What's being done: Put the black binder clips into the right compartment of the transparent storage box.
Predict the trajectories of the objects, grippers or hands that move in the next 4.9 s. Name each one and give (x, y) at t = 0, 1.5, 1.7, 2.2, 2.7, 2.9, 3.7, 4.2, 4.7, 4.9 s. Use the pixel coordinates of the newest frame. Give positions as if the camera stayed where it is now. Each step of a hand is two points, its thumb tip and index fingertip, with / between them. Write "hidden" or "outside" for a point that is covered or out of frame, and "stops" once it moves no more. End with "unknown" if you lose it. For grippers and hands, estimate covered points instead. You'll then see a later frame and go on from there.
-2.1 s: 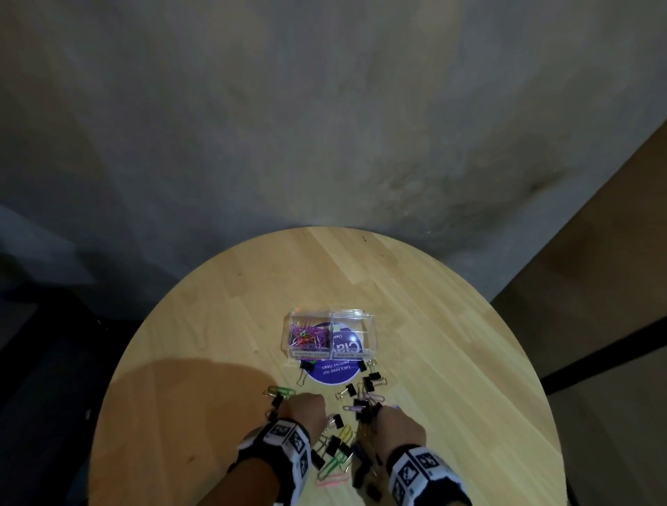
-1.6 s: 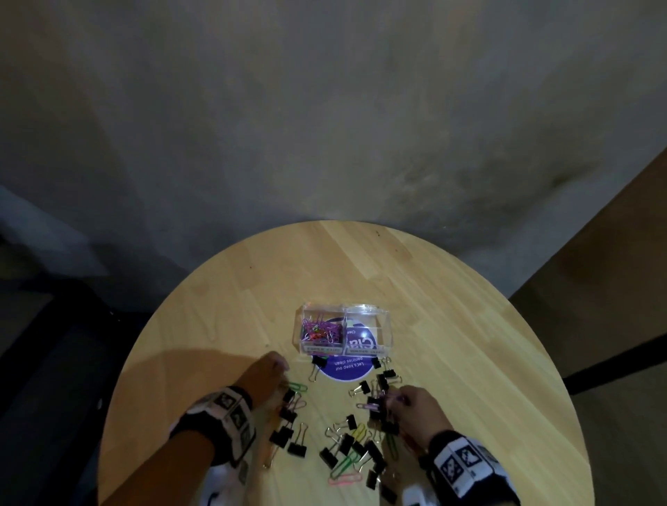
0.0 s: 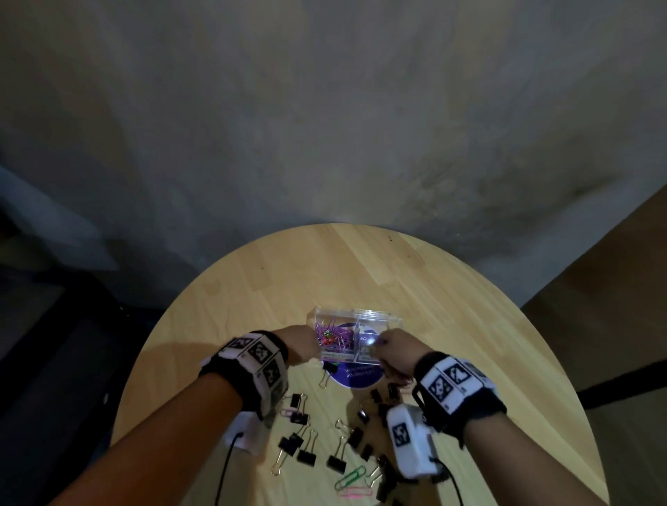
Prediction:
pink paper clip: (355, 492) (355, 492) (355, 492) (355, 492) (354, 478) (353, 472) hidden hidden hidden hidden
black binder clip: hidden (294, 400) (294, 400) (294, 400) (294, 400) (294, 400) (294, 400) (291, 384) stops
black binder clip: hidden (301, 418) (301, 418) (301, 418) (301, 418) (301, 418) (301, 418) (301, 418) (313, 418) (327, 394)
left hand: (312, 344)/(313, 354) (396, 415)/(403, 398) (391, 406)/(399, 396) (361, 414)/(361, 409) outside outside/(334, 501) (287, 417)/(288, 400) (295, 412)/(294, 406) (306, 413)/(303, 403) (307, 389)/(304, 397)
right hand: (374, 350)/(378, 364) (415, 415)/(415, 405) (417, 409)/(418, 412) (429, 396)/(427, 404) (411, 425)/(406, 426) (406, 406)/(414, 418) (427, 466)/(427, 462) (415, 433)/(418, 428) (419, 437)/(416, 428) (421, 409)/(416, 416)

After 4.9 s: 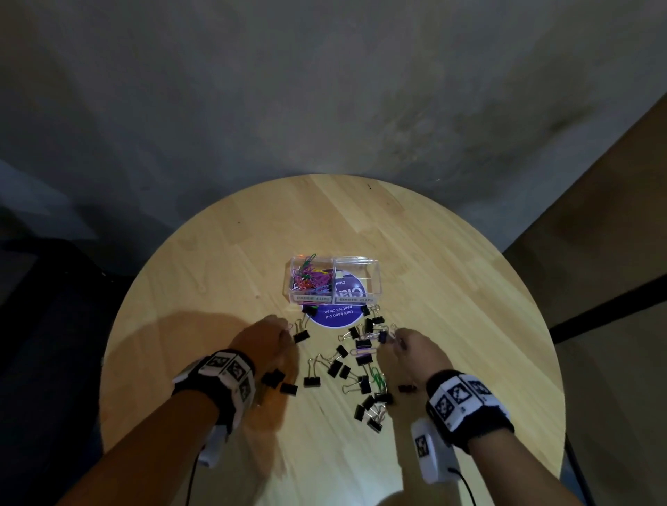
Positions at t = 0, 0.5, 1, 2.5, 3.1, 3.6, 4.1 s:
white paper clip: (392, 335) (408, 354) (392, 370) (374, 334) (370, 347) (375, 319) hidden
left hand: (286, 329)/(284, 337) (350, 341)/(362, 337) (357, 344)/(362, 335) (306, 308)/(295, 329) (298, 328)/(300, 324) (303, 323)/(309, 339) (293, 264)/(296, 270)
right hand: (396, 339)/(391, 347) (404, 358)/(397, 368) (389, 381)/(392, 383) (372, 336)/(363, 334) (373, 357)/(367, 354) (367, 325)/(366, 328) (326, 257)/(322, 263)

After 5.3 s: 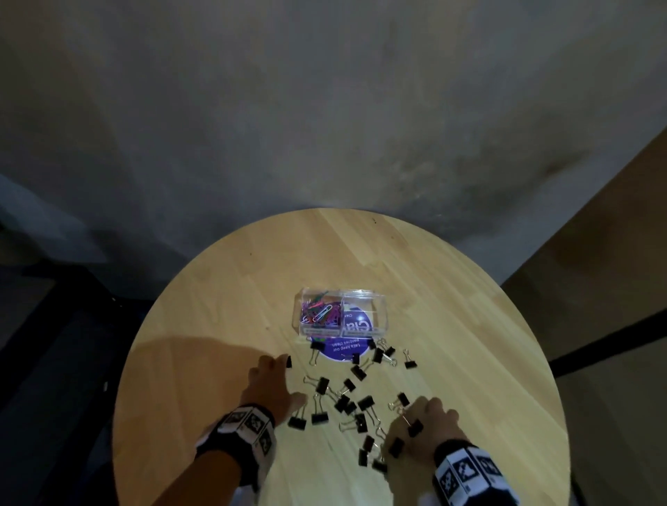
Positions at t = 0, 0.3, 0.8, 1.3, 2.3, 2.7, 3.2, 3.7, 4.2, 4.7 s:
black binder clip: (288, 362) (319, 380) hidden hidden hidden hidden hidden hidden hidden hidden
black binder clip: (320, 418) (334, 405) hidden hidden hidden hidden hidden hidden hidden hidden
black binder clip: (297, 423) (332, 425) (326, 406) hidden hidden hidden hidden hidden hidden hidden
bunch of black binder clips: hidden hidden (336, 379) (325, 378) (325, 369) (350, 321) (361, 317) stops
bunch of black binder clips: hidden (358, 397) (347, 393) (349, 382) (376, 375) (388, 317) (369, 318) stops
bunch of black binder clips: hidden hidden hidden hidden hidden hidden hidden (368, 366) (355, 372) (356, 382)
left hand: (306, 394)/(286, 355) (325, 410)/(317, 369) (328, 428)/(333, 364) (324, 388)/(330, 365) (329, 370)/(330, 361) (351, 317)/(350, 312) (357, 313)/(350, 322) (332, 366)/(327, 341) (343, 386)/(338, 349) (336, 395)/(336, 374)
right hand: (403, 438)/(417, 415) (383, 413)/(384, 388) (349, 421)/(348, 369) (351, 386)/(351, 362) (373, 382)/(356, 376) (386, 314)/(376, 308) (396, 308)/(388, 306) (370, 368)/(370, 351) (362, 381)/(355, 354) (362, 382)/(353, 367)

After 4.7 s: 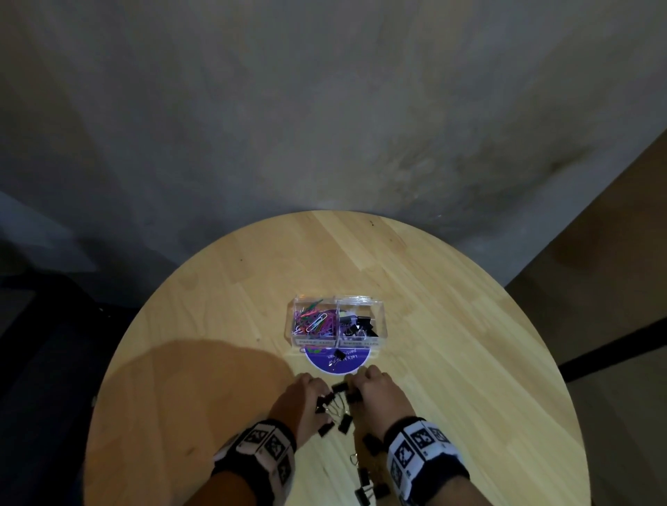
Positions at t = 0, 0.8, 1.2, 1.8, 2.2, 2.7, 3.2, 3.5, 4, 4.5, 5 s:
bunch of black binder clips: (353, 396) (386, 308) (361, 327) (361, 327) (361, 327) (361, 327) (361, 327) (361, 327) hidden hidden hidden
bunch of black binder clips: hidden hidden hidden (361, 394) (362, 401) (348, 393) (349, 396) (352, 387) (386, 335) (361, 325) (361, 325)
black binder clip: hidden hidden hidden hidden hidden (337, 411) (337, 400) (326, 398) (340, 345) hidden hidden
left hand: (331, 413)/(331, 389) (354, 321)/(355, 327) (343, 357)/(346, 359) (340, 420)/(340, 361) (339, 415)/(342, 376) (330, 400)/(335, 389) (327, 392)/(331, 385) (316, 393)/(329, 390) (335, 347)/(352, 351) (342, 332)/(351, 334) (340, 398)/(345, 362)
right hand: (359, 398)/(349, 381) (380, 315)/(375, 301) (373, 353)/(376, 352) (356, 411)/(363, 375) (358, 408)/(362, 378) (353, 406)/(345, 383) (355, 414)/(354, 390) (366, 395)/(360, 375) (381, 336)/(375, 342) (390, 319)/(385, 325) (354, 390)/(353, 366)

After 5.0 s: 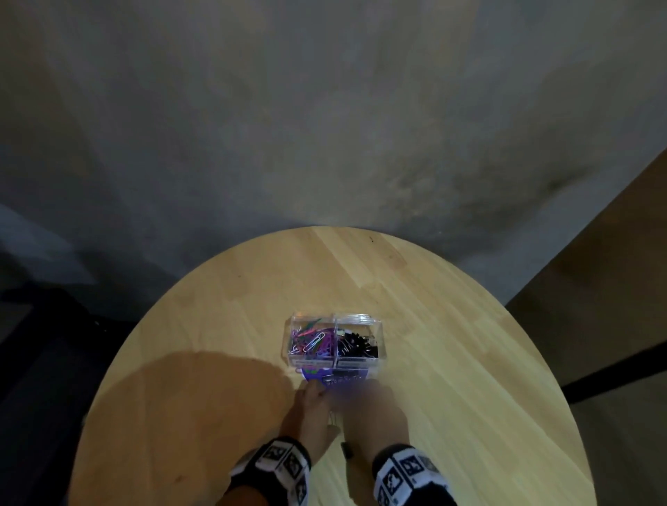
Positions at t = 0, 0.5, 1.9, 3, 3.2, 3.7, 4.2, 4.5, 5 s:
black binder clip: hidden (333, 418) hidden hidden (326, 397) (328, 406) (334, 373) (347, 328) hidden
black binder clip: (347, 450) (347, 450) (368, 454) (364, 405) (363, 397) (356, 406) (383, 363) (370, 326) hidden
left hand: (337, 422)/(342, 384) (327, 416)/(342, 409) (357, 462)/(360, 442) (322, 394)/(332, 374) (321, 398)/(328, 387) (328, 405)/(331, 394) (340, 378)/(348, 378) (351, 330)/(352, 318) (293, 379)/(292, 370)
right hand: (352, 414)/(351, 389) (367, 416)/(362, 396) (373, 445)/(373, 427) (361, 397)/(350, 372) (367, 404)/(358, 380) (361, 412)/(353, 398) (383, 367)/(374, 361) (367, 325)/(359, 330) (349, 395)/(350, 401)

